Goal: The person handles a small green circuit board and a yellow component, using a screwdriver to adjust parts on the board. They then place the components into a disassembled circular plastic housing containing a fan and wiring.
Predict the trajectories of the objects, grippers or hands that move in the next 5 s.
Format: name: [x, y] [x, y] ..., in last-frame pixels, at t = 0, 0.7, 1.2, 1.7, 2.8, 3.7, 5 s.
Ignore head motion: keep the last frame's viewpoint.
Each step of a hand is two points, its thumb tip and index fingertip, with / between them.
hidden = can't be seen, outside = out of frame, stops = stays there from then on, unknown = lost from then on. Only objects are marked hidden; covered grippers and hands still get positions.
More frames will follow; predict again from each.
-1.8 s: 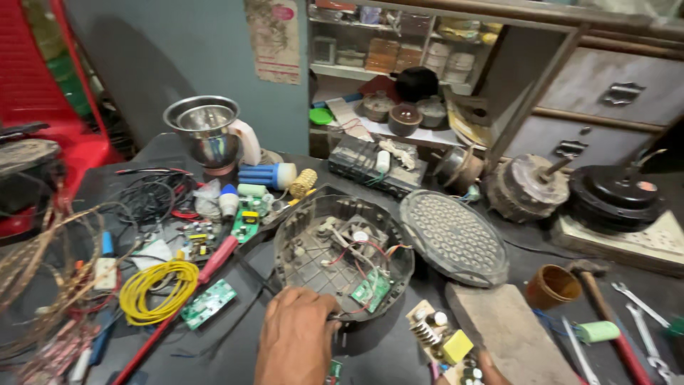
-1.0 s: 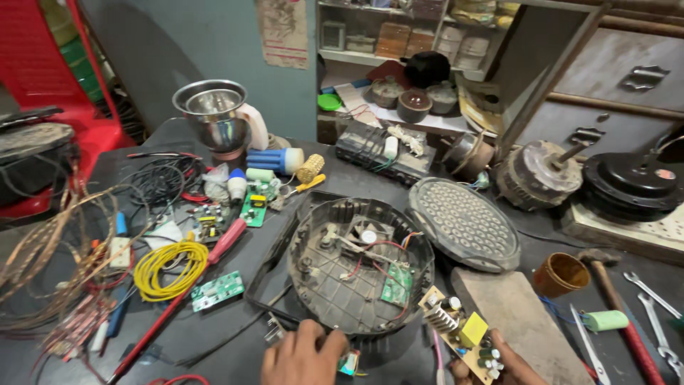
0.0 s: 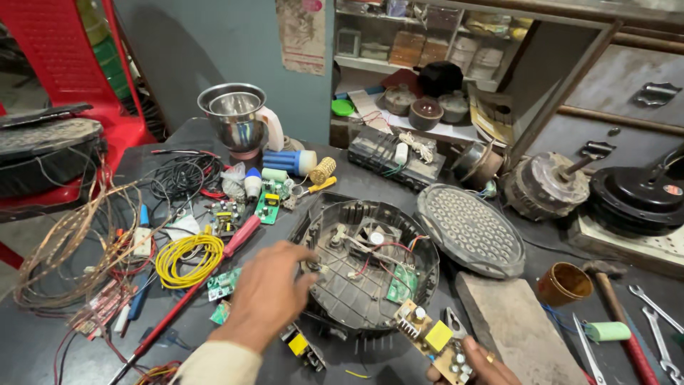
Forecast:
tan circuit board with yellow transformer: [434, 340] [431, 359] [384, 301] [361, 328] [350, 321] [352, 318] [359, 310]
round black plastic housing with fan: [369, 266] [366, 271] [365, 276] [362, 287] [371, 289] [365, 285] [365, 285]
red and black wire with white connector: [364, 266] [364, 266] [364, 266] [364, 266] [364, 266] [389, 270] [414, 295]
left hand: [314, 279]/[312, 258] [310, 286]/[312, 281] [310, 276]/[312, 266] [304, 296]/[286, 268] [315, 284]/[313, 280] [345, 339]/[344, 310] [338, 309]/[346, 302]
right hand: [472, 342]/[449, 346] [462, 356]/[460, 343] [401, 285]/[400, 304] [376, 308]/[380, 305] [356, 336]/[353, 306] [408, 287]/[409, 287] [458, 318]/[444, 310]

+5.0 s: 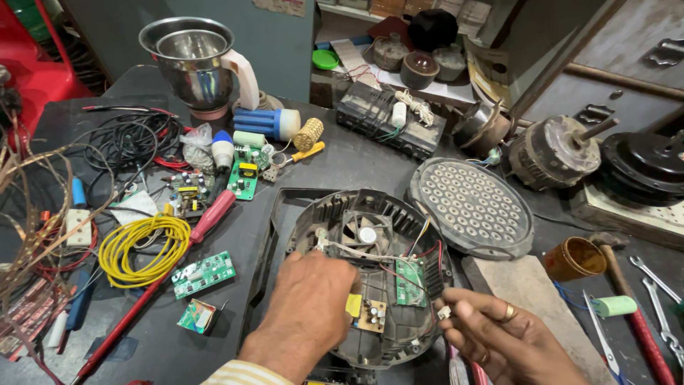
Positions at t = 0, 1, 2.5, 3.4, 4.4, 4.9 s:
red and black wire with white connector: [423, 289] [417, 289] [366, 282] [388, 270] [400, 286] [401, 287]
right hand: [471, 311]/[451, 299] [459, 317]/[443, 299] [391, 323]/[367, 263] [411, 269]/[421, 264] [447, 311]/[442, 294] [444, 311]/[434, 302]

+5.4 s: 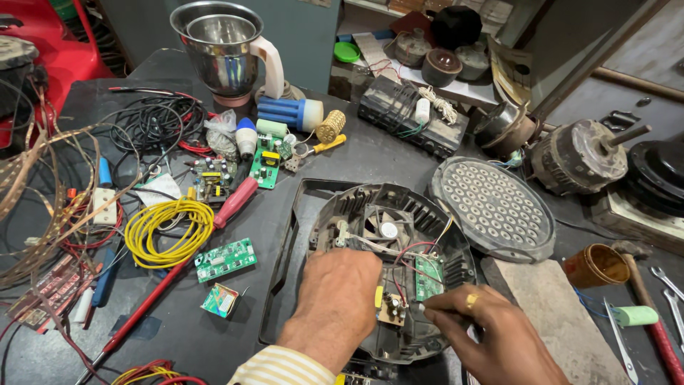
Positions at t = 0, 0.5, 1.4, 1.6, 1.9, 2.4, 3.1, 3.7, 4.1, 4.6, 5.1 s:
red and black wire with white connector: [418, 280] [406, 280] [403, 279] [404, 279] [404, 277] [398, 273] [427, 298] stops
left hand: [356, 298]/[362, 294] [355, 298]/[360, 295] [355, 303]/[362, 295] [357, 301]/[363, 293] [357, 300]/[364, 295] [360, 296]/[364, 293] [364, 305]/[374, 277] [335, 292]/[352, 275] [338, 296]/[356, 281] [336, 295]/[352, 287] [337, 291]/[359, 279]
right hand: [433, 321]/[429, 307] [414, 323]/[409, 307] [414, 321]/[410, 305] [413, 320]/[410, 306] [409, 317]/[413, 300] [406, 318]/[406, 295] [452, 331]/[471, 310] [450, 329]/[457, 322] [473, 319]/[475, 313] stops

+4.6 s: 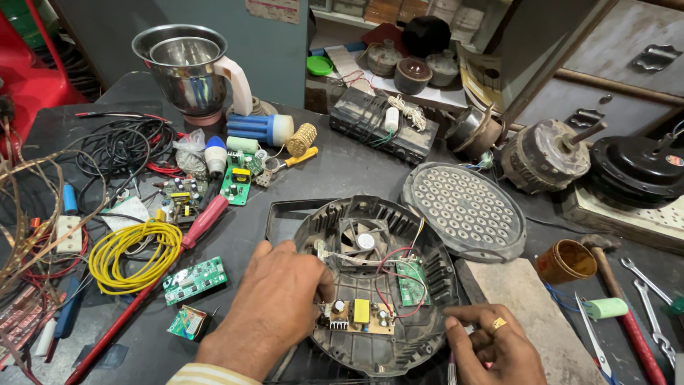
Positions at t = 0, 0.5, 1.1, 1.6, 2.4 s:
left hand: [309, 309]/[325, 300] [310, 305]/[332, 292] [312, 322]/[326, 299] [318, 279]/[301, 230] [290, 244]/[267, 227]

